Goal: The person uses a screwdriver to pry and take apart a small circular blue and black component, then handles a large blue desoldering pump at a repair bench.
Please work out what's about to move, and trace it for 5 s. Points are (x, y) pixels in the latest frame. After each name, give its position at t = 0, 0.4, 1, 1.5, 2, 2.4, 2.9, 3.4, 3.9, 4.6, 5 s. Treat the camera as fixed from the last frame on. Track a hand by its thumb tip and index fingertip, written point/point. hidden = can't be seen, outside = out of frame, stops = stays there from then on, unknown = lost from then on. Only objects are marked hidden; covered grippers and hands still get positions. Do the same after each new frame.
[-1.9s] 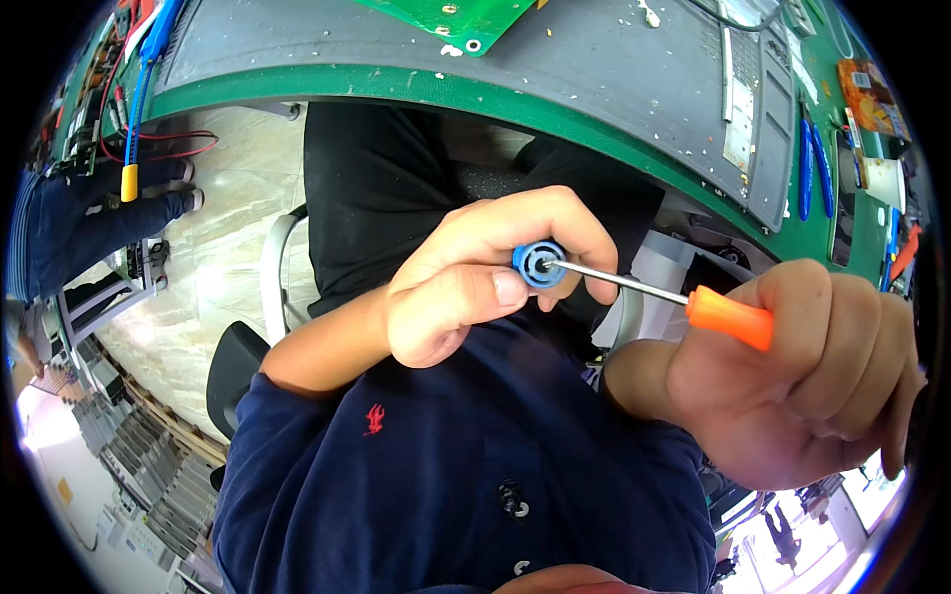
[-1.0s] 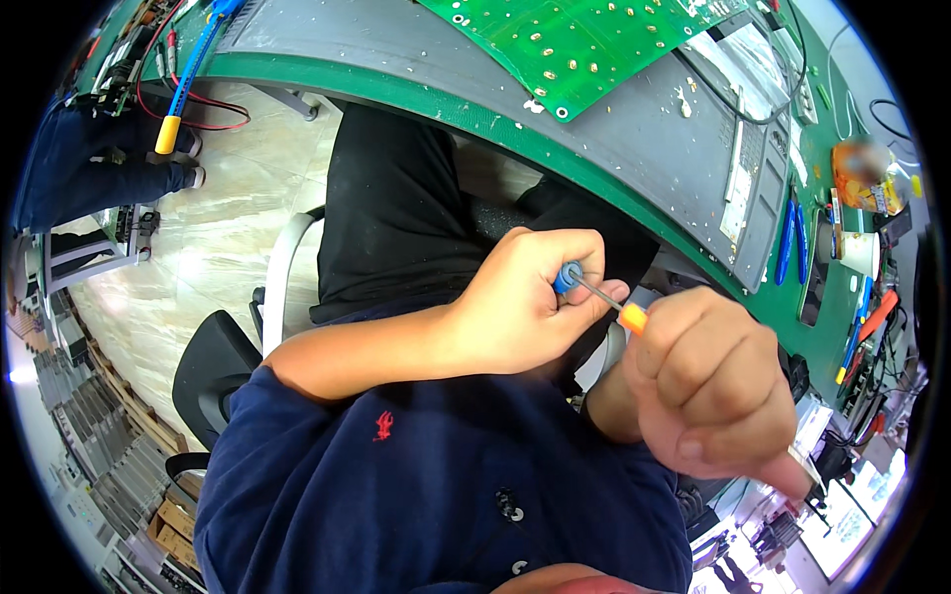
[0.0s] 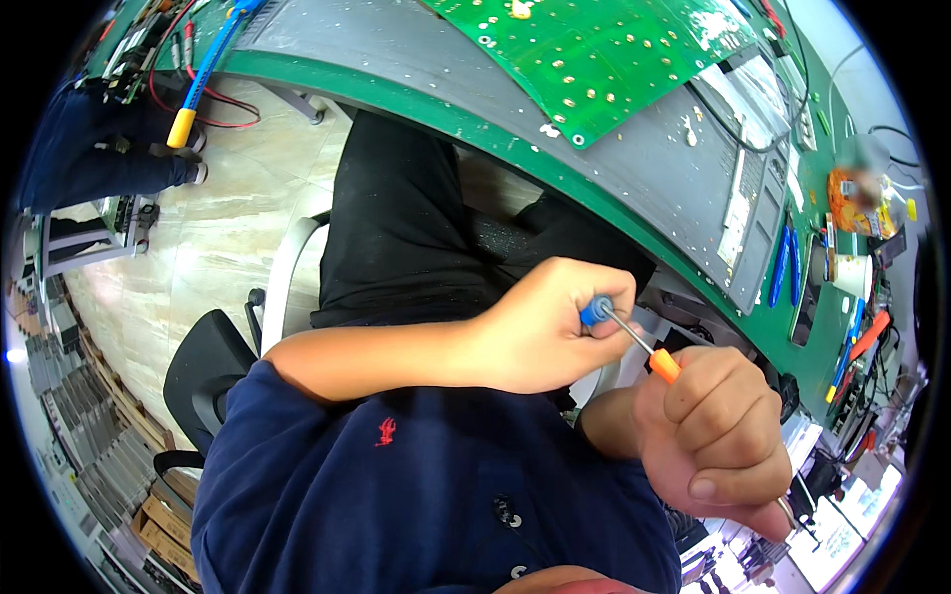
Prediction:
blue and gray desoldering pump nozzle: (596, 310) (601, 296) (600, 300) (600, 304) (587, 320) (582, 324) (586, 330) (589, 320) (589, 321) (558, 295) (564, 288)
orange-handled screwdriver: (667, 368) (657, 339) (663, 332) (695, 338) (706, 367) (707, 386) (689, 379) (676, 353) (662, 363) (612, 326) (635, 329)
left hand: (639, 334)/(591, 329) (631, 309)/(595, 313) (605, 310)/(595, 304) (633, 326)/(592, 320) (627, 345)/(594, 333) (627, 366)/(585, 344) (625, 377)/(582, 351) (624, 359)/(580, 342) (612, 349)/(570, 334) (564, 308)/(542, 306) (568, 282)/(553, 279)
right hand: (789, 523)/(705, 483) (813, 475)/(714, 445) (838, 420)/(744, 414) (834, 441)/(756, 437) (807, 468)/(763, 468) (788, 472)/(766, 480) (789, 477)/(752, 484) (816, 463)/(739, 460) (801, 494)/(716, 472) (794, 460)/(681, 430) (814, 464)/(714, 442)

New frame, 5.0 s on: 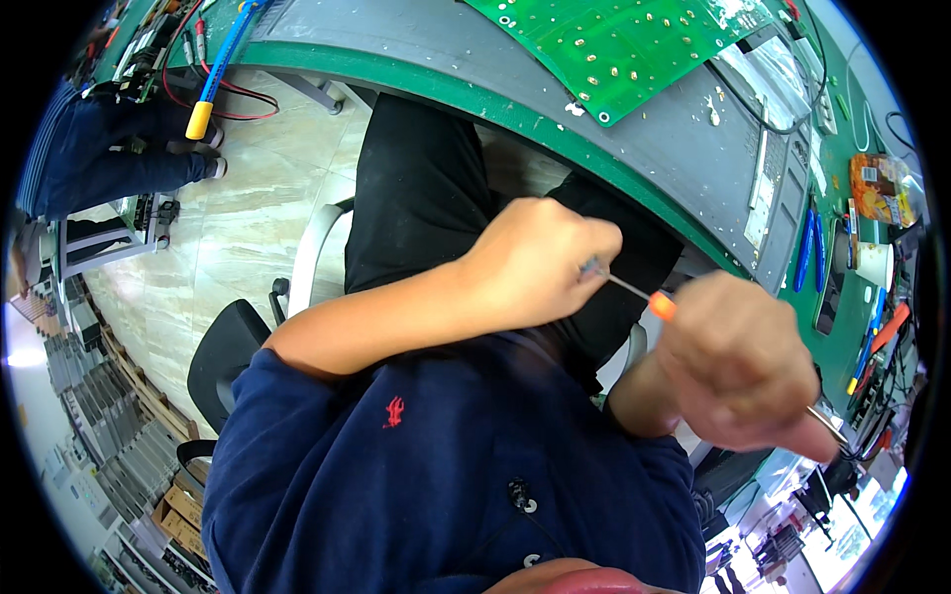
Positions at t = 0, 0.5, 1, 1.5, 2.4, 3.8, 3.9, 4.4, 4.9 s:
blue and gray desoldering pump nozzle: (590, 269) (628, 260) (619, 213) (604, 218) (616, 240) hidden hidden hidden hidden
orange-handled screwdriver: (663, 307) (787, 321) (795, 296) (665, 249) (714, 249) (780, 177) (775, 173) (768, 180) (763, 171)
left hand: (594, 262)/(579, 260) (639, 309)/(654, 260) (618, 244)/(632, 175) (608, 257)/(608, 177) (620, 269)/(636, 219) (715, 193)/(715, 179) (714, 194)/(712, 181) (714, 193)/(712, 178) (719, 201)/(718, 180)
right hand: (839, 451)/(742, 425) (875, 433)/(857, 414) (822, 286)/(820, 214) (684, 267)/(677, 224) (683, 252)/(701, 219) unknown

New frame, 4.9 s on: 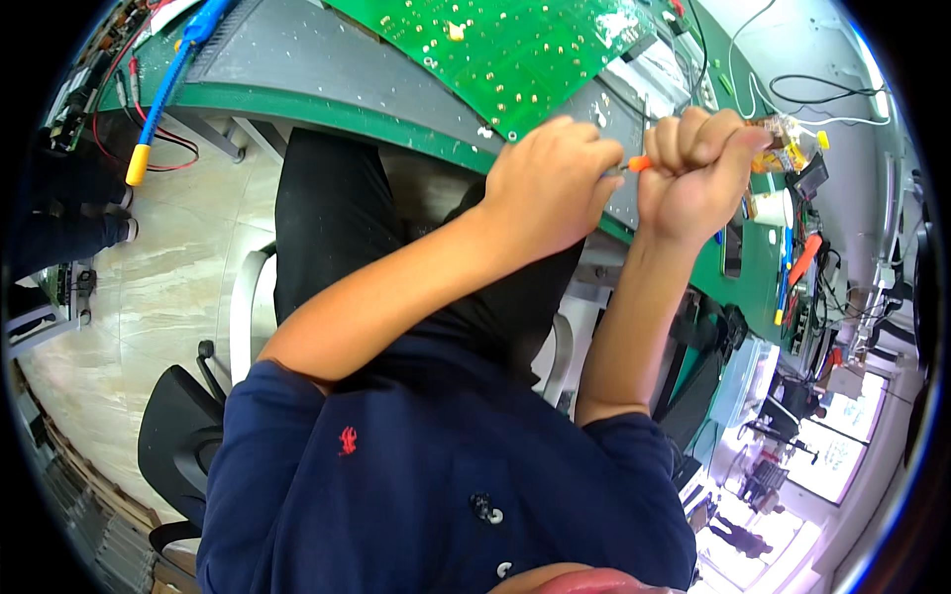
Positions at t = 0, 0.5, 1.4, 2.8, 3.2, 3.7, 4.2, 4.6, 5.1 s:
blue and gray desoldering pump nozzle: hidden hidden (526, 241) (539, 284) (537, 283) (525, 269) (510, 253) (497, 238) (495, 197)
orange-handled screwdriver: (640, 163) (719, 300) (696, 300) (625, 306) (612, 297) (562, 283) (798, 409) (765, 335) (716, 250)
left hand: (608, 195)/(604, 178) (561, 286)/(541, 279) (508, 226)/(552, 217) (509, 289)/(547, 271) (516, 285)/(544, 270) (519, 285)/(534, 270) (516, 260)/(520, 251) (486, 257)/(528, 248) (462, 199)/(505, 159)
right hand: (765, 146)/(699, 167) (845, 344)/(799, 356) (836, 387)/(785, 425) (856, 399)/(770, 451) (900, 393)/(761, 437) (825, 418)/(683, 411) unknown

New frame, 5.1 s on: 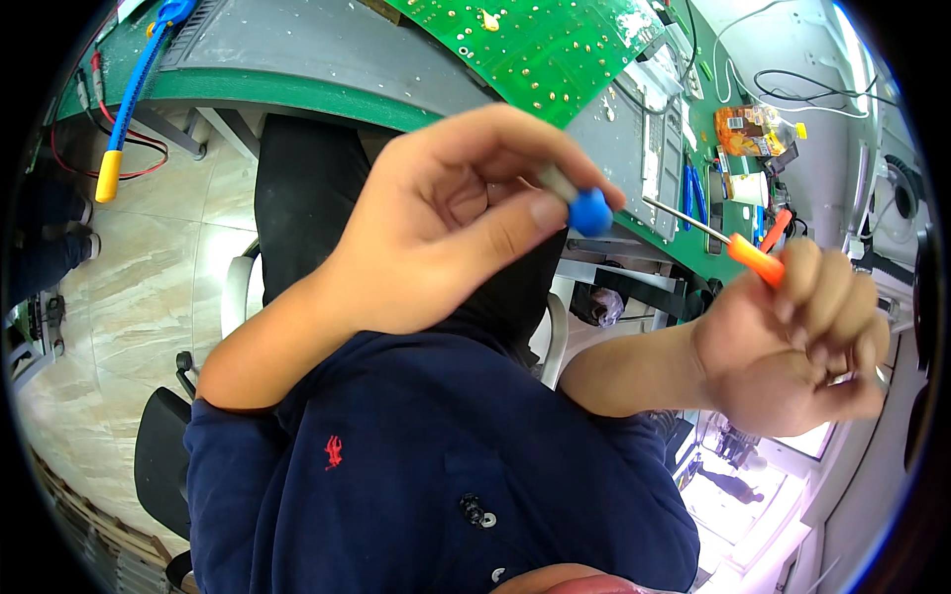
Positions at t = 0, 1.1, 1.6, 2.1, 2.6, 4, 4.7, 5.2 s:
blue and gray desoldering pump nozzle: (582, 205) (520, 157) (541, 157) (555, 197) (556, 232) (559, 226) (548, 236) (534, 258)
orange-handled screwdriver: (758, 261) (763, 262) (757, 318) (746, 322) (765, 293) (726, 252) (703, 319) (703, 320)
left hand: (550, 205)/(589, 166) (476, 125)/(557, 114) (469, 109)/(568, 123) (501, 149)/(576, 151) (541, 170)/(581, 215) (563, 224)/(561, 219) (563, 203)/(553, 236) (552, 217)/(530, 253)
right hand: (871, 371)/(862, 371) (799, 242)/(797, 132) (764, 332)/(754, 189) (779, 341)/(696, 247) (744, 210)/(667, 234) (788, 235)/(666, 213) (720, 287)/(642, 241) (724, 306)/(628, 255)

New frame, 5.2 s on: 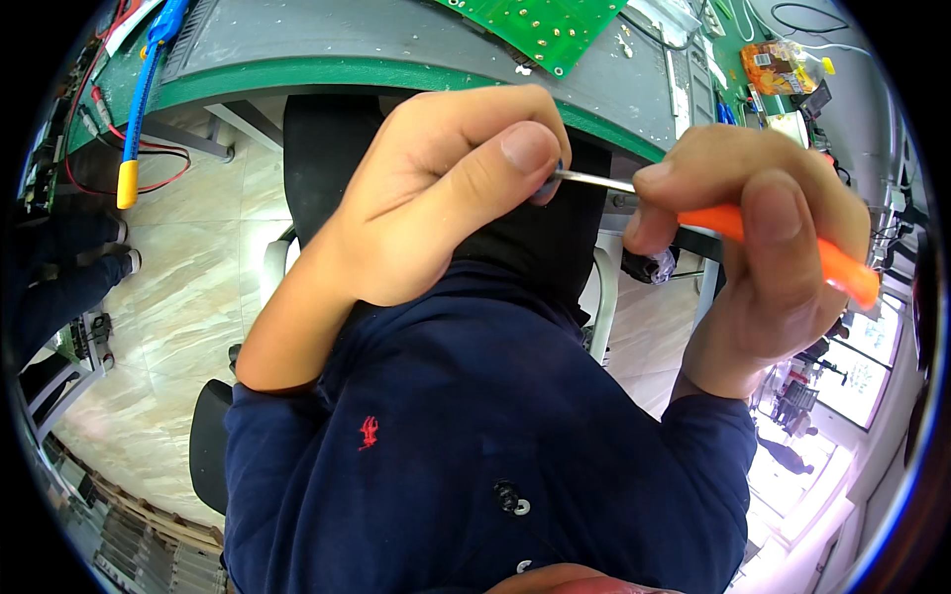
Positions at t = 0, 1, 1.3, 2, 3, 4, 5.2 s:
blue and gray desoldering pump nozzle: (548, 183) hidden hidden (433, 111) (506, 217) hidden hidden
orange-handled screwdriver: (750, 233) (710, 239) (710, 243) (827, 226) (733, 215) (726, 267) (718, 260)
left hand: (552, 126)/(549, 184) (529, 127)/(497, 188) (529, 108)/(490, 174) (407, 6)/(412, 153) (548, 120)/(486, 209) (552, 104)/(510, 209) (487, 129)/(467, 195)
right hand: (771, 201)/(655, 171) (679, 190)/(673, 237) (652, 190)/(650, 217) (848, 174)/(789, 225) (679, 173)/(663, 163) (623, 220)/(656, 223) (679, 208)/(669, 253)

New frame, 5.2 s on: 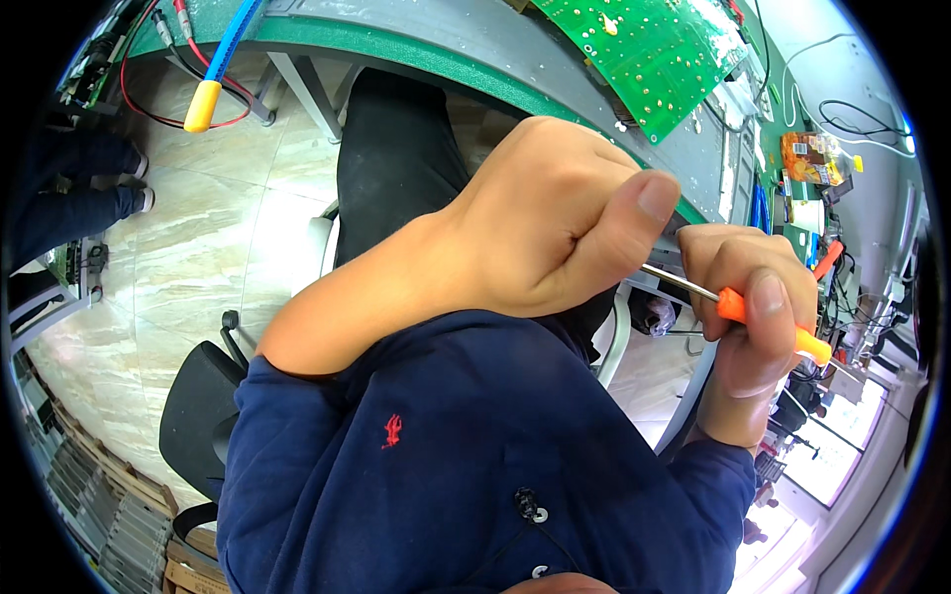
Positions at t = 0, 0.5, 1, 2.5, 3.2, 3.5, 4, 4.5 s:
blue and gray desoldering pump nozzle: hidden hidden (659, 231) (616, 224) (623, 212) (625, 221) (625, 240) (626, 254)
orange-handled screwdriver: (765, 324) (777, 307) (823, 291) (853, 291) (732, 253) (716, 261) (688, 246) (829, 315)
left hand: (651, 194)/(591, 232) (673, 177)/(611, 218) (691, 271)/(640, 264) (622, 231)/(590, 205) (661, 279)/(649, 225) (659, 283)/(643, 237) (652, 291)/(631, 253) (640, 282)/(619, 254)
right hand: (755, 285)/(727, 313) (783, 260)/(739, 266) (870, 409)/(856, 245) (859, 250)/(817, 302) (882, 343)/(839, 384) (838, 411)/(806, 425) (795, 396)/(772, 391) (833, 288)/(760, 335)

